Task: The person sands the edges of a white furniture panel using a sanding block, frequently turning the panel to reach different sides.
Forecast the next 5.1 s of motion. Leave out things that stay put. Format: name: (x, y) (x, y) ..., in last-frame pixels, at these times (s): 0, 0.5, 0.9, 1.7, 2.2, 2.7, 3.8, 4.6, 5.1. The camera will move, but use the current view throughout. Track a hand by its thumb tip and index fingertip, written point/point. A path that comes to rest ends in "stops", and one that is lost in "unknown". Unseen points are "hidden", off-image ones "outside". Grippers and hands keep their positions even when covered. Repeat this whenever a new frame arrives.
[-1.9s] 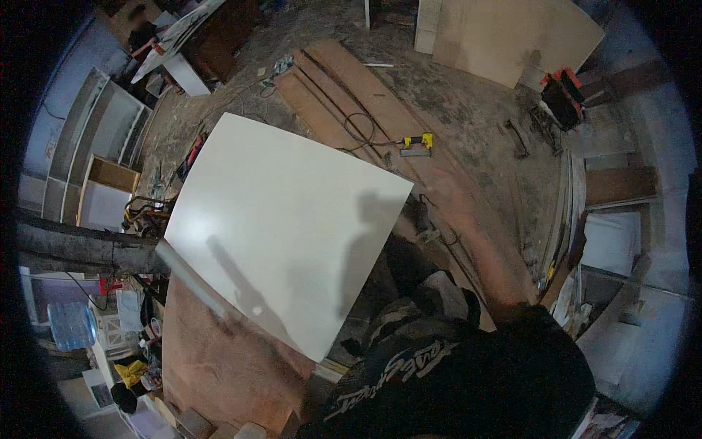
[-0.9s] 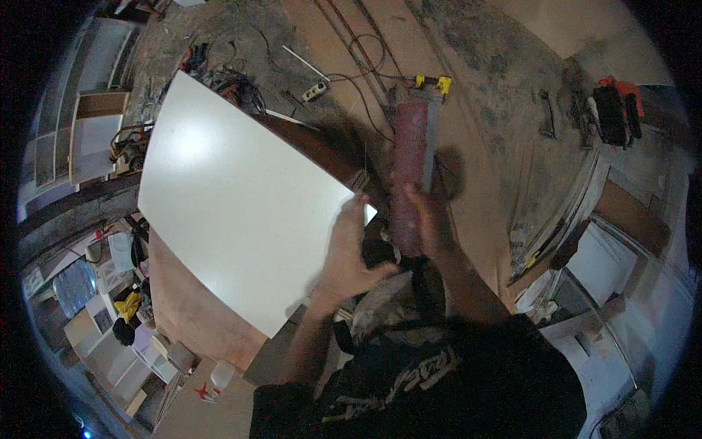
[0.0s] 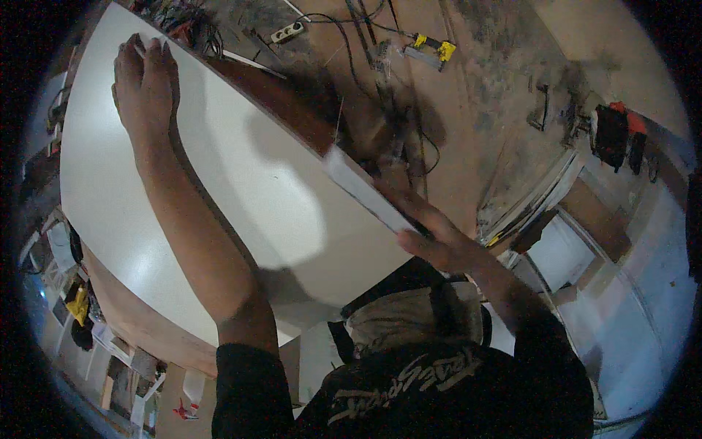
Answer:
red and white sanding block: (382, 203) (370, 202) (302, 154) (303, 155) (313, 170) (332, 180) (507, 281) (546, 322) outside
left hand: (153, 44)/(131, 40) (169, 31)/(141, 27) (170, 36)/(141, 30) (173, 43)/(156, 34) (160, 39)/(142, 29) (161, 45)/(148, 31) (224, 28)/(211, 39) unknown
right hand: (391, 234)/(366, 175) (391, 217)/(376, 171) (335, 156)/(330, 107) (329, 146)/(327, 107) (348, 145)/(343, 104) (377, 174)/(371, 132) (507, 259)/(499, 238) (564, 249)/(536, 222) (574, 437)/(598, 298)

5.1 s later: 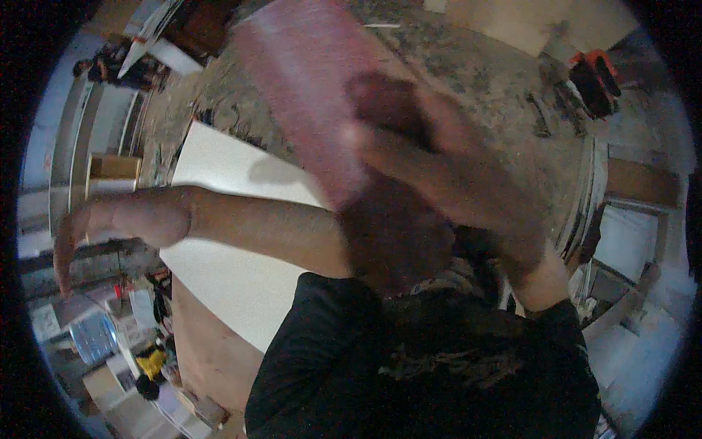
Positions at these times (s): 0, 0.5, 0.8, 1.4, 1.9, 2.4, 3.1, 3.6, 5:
red and white sanding block: (346, 143) (477, 168) (500, 113) (481, 68) (480, 77) (500, 123) (486, 194) (466, 214) (328, 162)
left hand: (115, 173)/(96, 129) (213, 16)/outside (489, 37)/(468, 41) (493, 39)/(454, 25) (504, 63)/(474, 47) (514, 97)/(490, 85) (398, 243)/(391, 222) (365, 220)/(350, 197) (251, 155)/(230, 159)
right hand: (358, 139)/(360, 119) (477, 153)/(482, 158) (502, 103)/(503, 106) (552, 138)/(535, 121) (572, 158)/(555, 138) (541, 157)/(541, 143) (490, 219)/(483, 210) (475, 231)/(470, 212) (323, 165)/(325, 158)

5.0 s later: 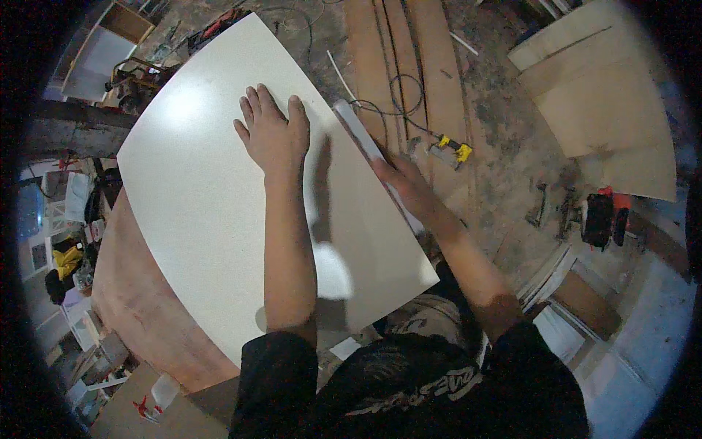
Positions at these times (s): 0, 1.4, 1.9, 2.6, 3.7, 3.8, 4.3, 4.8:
red and white sanding block: (378, 165) (428, 223) (384, 149) (397, 171) (356, 96) (366, 109) (354, 83) (393, 160)
left hand: (291, 99)/(259, 86) (313, 102)/(268, 87) (313, 99)/(271, 85) (314, 98)/(272, 84) (315, 98)/(278, 82) (315, 99)/(279, 83) (315, 94)/(282, 75) (308, 105)/(275, 86)
right hand: (377, 169)/(372, 154) (412, 228)/(422, 209) (378, 165)/(390, 141) (395, 185)/(407, 167) (351, 114)/(368, 101) (356, 122)/(373, 108) (346, 98)/(365, 90) (383, 178)/(396, 162)

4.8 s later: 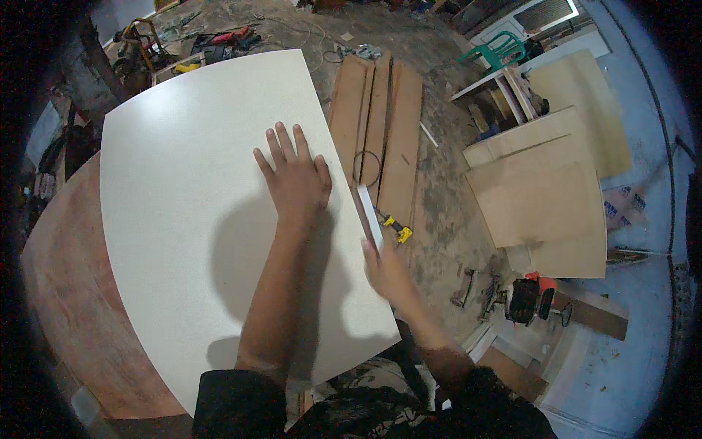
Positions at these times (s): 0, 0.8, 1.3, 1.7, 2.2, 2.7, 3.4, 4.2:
red and white sanding block: (374, 230) (361, 154) (435, 357) (418, 355) (401, 341) (401, 351) (377, 327) (384, 331)
left hand: (317, 158)/(295, 127) (326, 149)/(305, 118) (354, 201)/(348, 197) (370, 315)/(381, 287) (363, 313)/(384, 285) (345, 243)/(349, 205) (296, 95)/(279, 72) (271, 35)/(249, 31)
right hand: (363, 244)/(374, 233) (351, 165)/(367, 158) (434, 354)/(440, 350) (417, 361)/(423, 356) (400, 345)/(398, 334) (402, 351)/(394, 341) (379, 343)/(380, 301) (396, 343)/(375, 309)

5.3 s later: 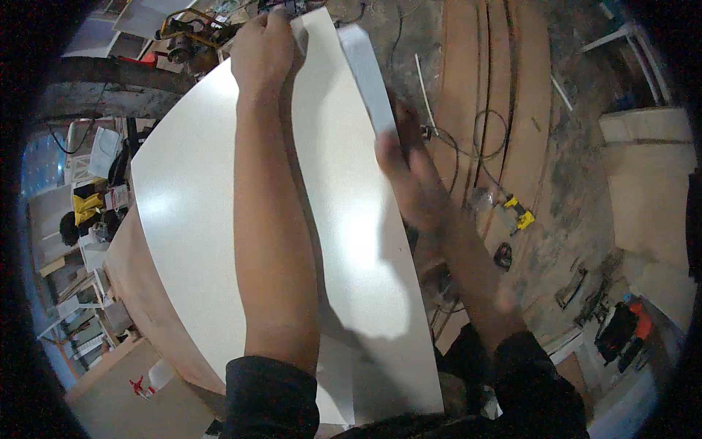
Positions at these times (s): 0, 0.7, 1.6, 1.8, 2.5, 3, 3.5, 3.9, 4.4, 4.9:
white furniture panel: (280, 230) (280, 230) (280, 230) (280, 230) (280, 230) (274, 250) (250, 259) (251, 231) (257, 220) (302, 223)
red and white sanding block: (382, 121) (401, 37) (448, 358) (460, 371) (501, 370) (513, 337) (443, 176) (396, 90) (484, 200) (465, 342)
left hand: (284, 4)/(273, 22) (295, 3)/(302, 12) (363, 28)/(344, 18) (391, 145)/(378, 125) (433, 375)/(453, 358) (394, 381)/(407, 374) (329, 408)/(333, 405) (322, 390)/(284, 391) (250, 363)/(226, 360) (208, 322)/(196, 321)
right hand: (377, 130)/(380, 91) (410, 32)/(384, 20) (452, 344)/(443, 330) (455, 366)/(450, 354) (497, 375)/(499, 355) (533, 345)/(527, 313) (420, 212)/(440, 158) (396, 115)/(413, 73) (458, 205)/(499, 179) (447, 352)/(487, 329)

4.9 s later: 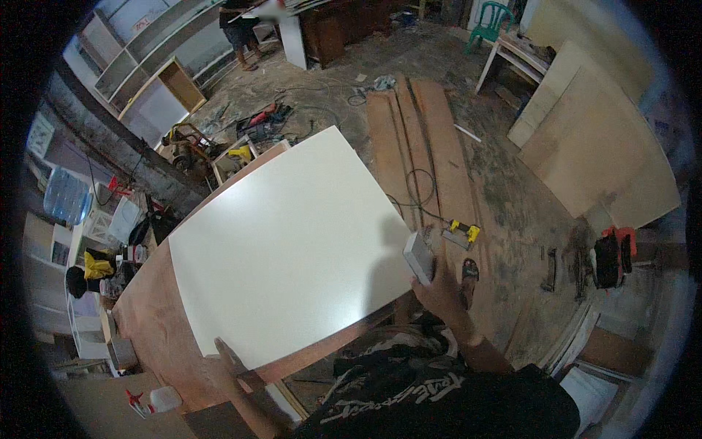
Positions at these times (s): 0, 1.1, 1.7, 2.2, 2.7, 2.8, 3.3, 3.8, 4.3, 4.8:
white furniture panel: (298, 247) (313, 247) stops
red and white sanding block: (423, 266) (402, 209) (438, 262) (372, 146) (456, 309) (462, 324) (482, 344) (468, 309) (450, 309) (409, 258)
left hand: (223, 345)/(210, 354) (319, 147)/(307, 155) (318, 144)/(306, 154) (325, 147)/(313, 155) (337, 145)/(329, 137) (358, 157)/(357, 145) (383, 216)/(381, 202) (430, 304)/(436, 282) (330, 123)/(318, 124) (306, 133)/(290, 134)
right hand: (414, 278)/(434, 251) (387, 187)/(390, 190) (424, 243)/(420, 249) (350, 124)/(349, 139) (446, 289)/(448, 300) (457, 303)/(455, 316) (487, 319)/(477, 326) (471, 291)/(463, 294) (454, 322)/(449, 301) (416, 277)/(407, 249)

